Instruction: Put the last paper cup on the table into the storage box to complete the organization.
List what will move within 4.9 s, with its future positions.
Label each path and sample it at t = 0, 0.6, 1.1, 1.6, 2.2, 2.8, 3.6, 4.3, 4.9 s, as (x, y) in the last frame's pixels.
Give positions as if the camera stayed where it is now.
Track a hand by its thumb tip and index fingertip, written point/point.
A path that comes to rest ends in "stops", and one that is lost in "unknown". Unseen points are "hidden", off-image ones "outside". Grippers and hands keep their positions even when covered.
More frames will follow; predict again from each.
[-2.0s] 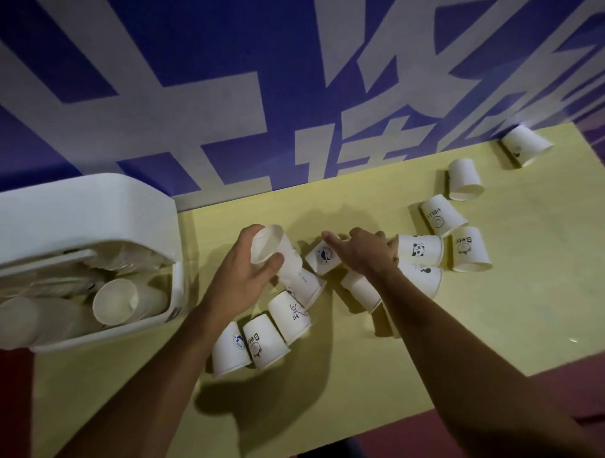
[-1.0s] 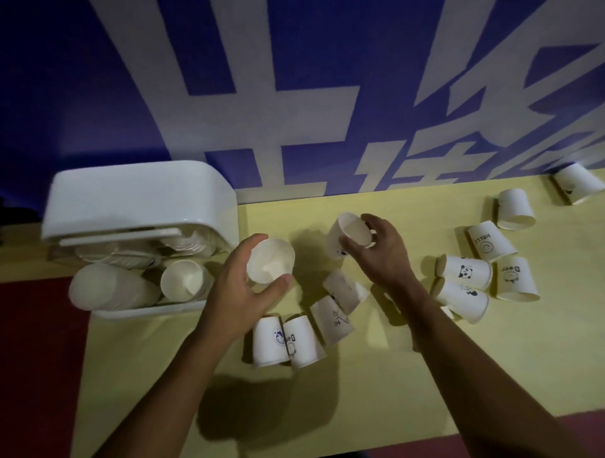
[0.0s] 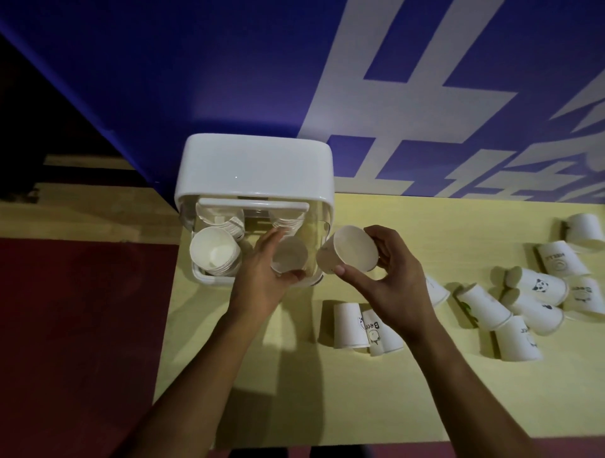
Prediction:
white paper cup with blue print: (348, 251) (290, 243) (290, 251) (290, 254) (283, 257) stops
white paper cup with blue print: (585, 231) (585, 231) (585, 231) (585, 231) (585, 231) (585, 231) outside outside (472, 231)
white paper cup with dark print: outside outside outside outside outside outside outside outside (528, 222)
left hand: (303, 274)/(286, 229) (274, 266)/(280, 231) (269, 247)/(279, 230) (268, 255)/(277, 230) (425, 272)/(431, 247) outside outside outside (500, 252)/(465, 209)
right hand: (338, 267)/(364, 235) (276, 260)/(297, 228) (280, 260)/(295, 229) (278, 268)/(294, 234) (471, 285)/(477, 264) outside outside outside (517, 237)/(541, 204)

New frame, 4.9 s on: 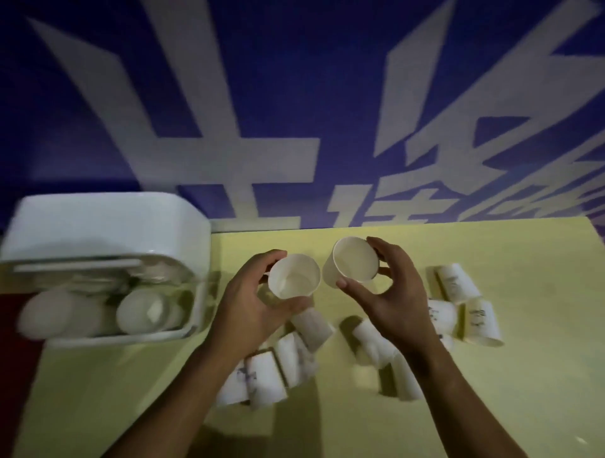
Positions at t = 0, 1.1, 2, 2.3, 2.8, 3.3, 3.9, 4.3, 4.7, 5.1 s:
white paper cup with blue print: (294, 278) (133, 311) hidden hidden hidden hidden hidden hidden hidden hidden
white paper cup with dark print: (352, 263) (152, 297) (135, 311) stops
white paper cup with Hello print: (458, 282) (458, 282) (458, 282) (458, 282) (458, 282) (457, 288) (435, 294) (457, 266) (309, 295) (131, 336)
white paper cup with Bear print: (482, 321) (482, 321) (482, 321) (482, 321) (482, 321) (482, 321) (485, 319) (532, 324) (418, 302) (175, 329)
left hand: (311, 300)/(288, 254) (143, 332)/(126, 289) (113, 315)/(119, 287) (107, 314)/(113, 285) (314, 344)/(321, 315) (468, 296)/(483, 274) (452, 306)/(485, 291) (492, 296)/(495, 253) (348, 330)/(324, 278) (107, 384)/(72, 327)
right hand: (339, 280)/(367, 242) (122, 318)/(162, 271) (111, 328)/(139, 288) (109, 330)/(142, 285) (354, 340)/(374, 315) (503, 355)/(517, 343) (474, 324)/(491, 340) (523, 328)/(553, 322) (402, 317)/(440, 281) (147, 351)/(189, 301)

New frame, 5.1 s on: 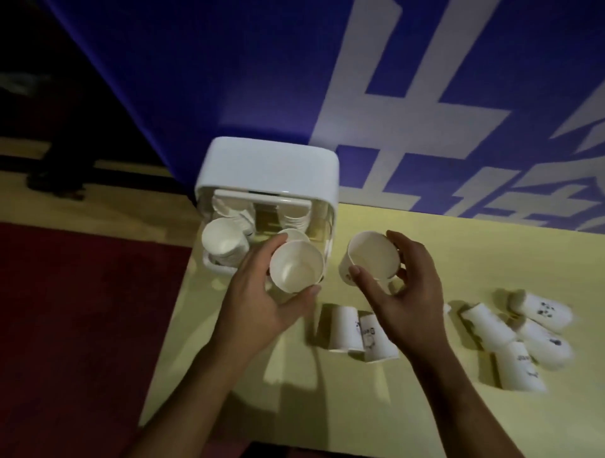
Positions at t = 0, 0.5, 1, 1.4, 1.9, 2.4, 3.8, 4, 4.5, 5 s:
white paper cup with Hello print: (296, 266) (293, 249) (279, 249) hidden hidden hidden hidden hidden hidden hidden
white paper cup with Bear print: (370, 258) (348, 244) (297, 230) (289, 246) (292, 248) (292, 248) (292, 248) (292, 248) hidden hidden
white paper cup with panda print: (542, 310) (542, 310) (542, 310) (542, 310) (542, 310) (542, 310) (484, 280) (390, 276) (268, 238) (292, 245)
white paper cup with cartoon print: (544, 343) (544, 343) (544, 343) (544, 343) (544, 343) (544, 343) (563, 304) (466, 278) (324, 250) (341, 239)
left hand: (318, 289)/(288, 239) (303, 263)/(285, 225) (283, 267)/(272, 223) (269, 241)/(282, 222) (284, 241)/(292, 220) (552, 331)/(555, 313) (508, 303)/(486, 259) (413, 303)/(390, 256) (283, 258)/(256, 210) (303, 264)/(283, 223)
right hand: (355, 268)/(386, 236) (335, 249)/(367, 225) (285, 242)/(314, 211) (277, 256)/(299, 230) (308, 253)/(336, 225) (585, 361)/outside (557, 318)/(588, 282) (460, 295)/(488, 255) (304, 261)/(336, 224) (321, 248)/(362, 215)

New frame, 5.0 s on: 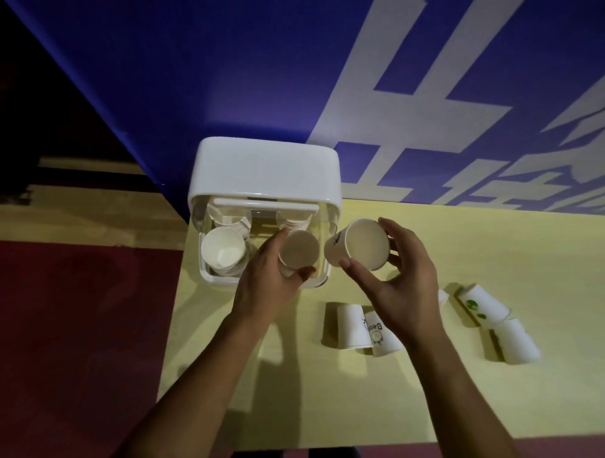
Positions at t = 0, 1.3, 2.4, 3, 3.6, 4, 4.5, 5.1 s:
white paper cup with cartoon print: (358, 246) (292, 254) (292, 254) (292, 254) (292, 254) hidden hidden hidden
white paper cup with green leaf print: (483, 306) (483, 306) (515, 306) (422, 276) (247, 279) (242, 269) (300, 234) (293, 251)
white paper cup with Deer print: (516, 342) (516, 342) (536, 340) (510, 283) (306, 239) (296, 250) hidden hidden
left hand: (313, 270)/(288, 228) (356, 286)/(353, 264) (528, 328)/(526, 295) (455, 302)/(421, 260) (267, 301)/(235, 259) (260, 288)/(227, 246) (321, 256)/(290, 213) (304, 266)/(283, 227)
right hand: (346, 260)/(379, 220) (387, 276)/(395, 257) (525, 358)/(546, 345) (496, 298)/(515, 263) (292, 256)/(323, 217) (282, 265)/(308, 230) (322, 234)/(323, 209) (315, 253)/(312, 233)

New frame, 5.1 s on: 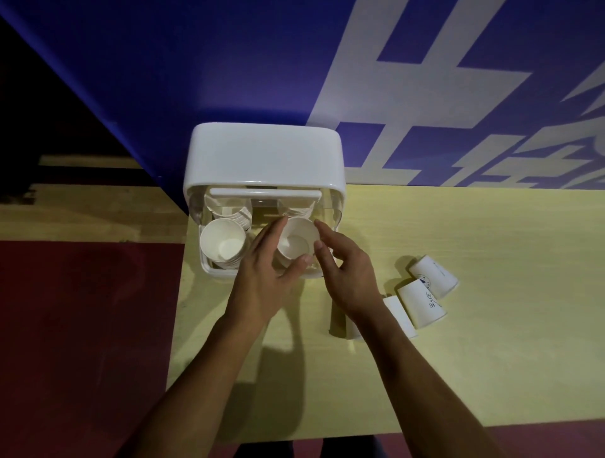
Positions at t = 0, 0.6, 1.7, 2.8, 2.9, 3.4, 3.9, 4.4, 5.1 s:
white paper cup with faint lettering: (434, 277) (434, 277) (466, 276) (274, 269) (255, 268) (237, 248) (294, 225) (298, 233) (296, 236)
white paper cup with line drawing: (421, 303) (421, 303) (421, 303) (348, 243) (325, 229) (297, 236) hidden hidden hidden
left hand: (308, 255)/(285, 216) (353, 286)/(332, 244) (488, 292)/(487, 264) (298, 294)/(271, 244) (276, 291)/(249, 243) (256, 265)/(222, 226) (313, 245)/(277, 200) (312, 254)/(289, 210) (316, 266)/(271, 219)
right hand: (319, 241)/(316, 221) (383, 258)/(377, 242) (439, 330)/(451, 308) (327, 263)/(364, 214) (303, 252)/(341, 201) (279, 251)/(305, 214) (332, 226)/(331, 201) (316, 236)/(311, 214) (349, 236)/(342, 215)

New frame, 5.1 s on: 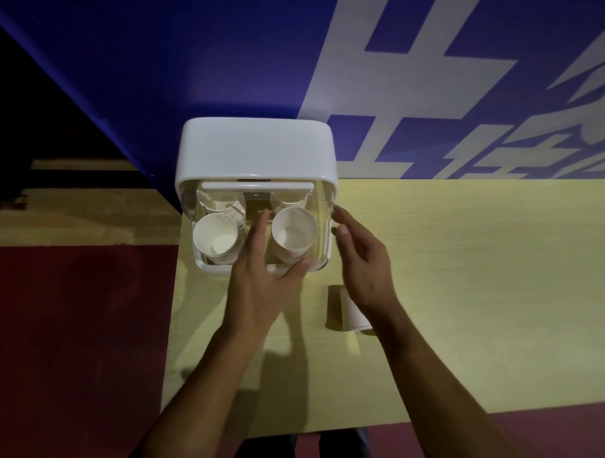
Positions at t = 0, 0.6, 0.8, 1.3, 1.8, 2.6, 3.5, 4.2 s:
white paper cup with Bear print: (394, 311) (394, 311) (391, 311) (434, 301) (322, 225) (294, 228) hidden hidden
white paper cup with blue print: (354, 313) (354, 313) (356, 313) (362, 309) (252, 272) (235, 253) (295, 228) (294, 228)
left hand: (310, 257)/(264, 211) (337, 341)/(379, 311) (341, 324)/(375, 320) (390, 330)/(368, 286) (277, 300)/(233, 252) (256, 273)/(216, 232) (312, 245)/(280, 204) (314, 242)/(285, 205)
right hand: (341, 226)/(334, 205) (386, 324)/(410, 317) (381, 330)/(405, 325) (424, 311)/(457, 281) (305, 249)/(342, 196) (276, 249)/(304, 207) (314, 228)/(311, 207) (323, 227)/(323, 207)

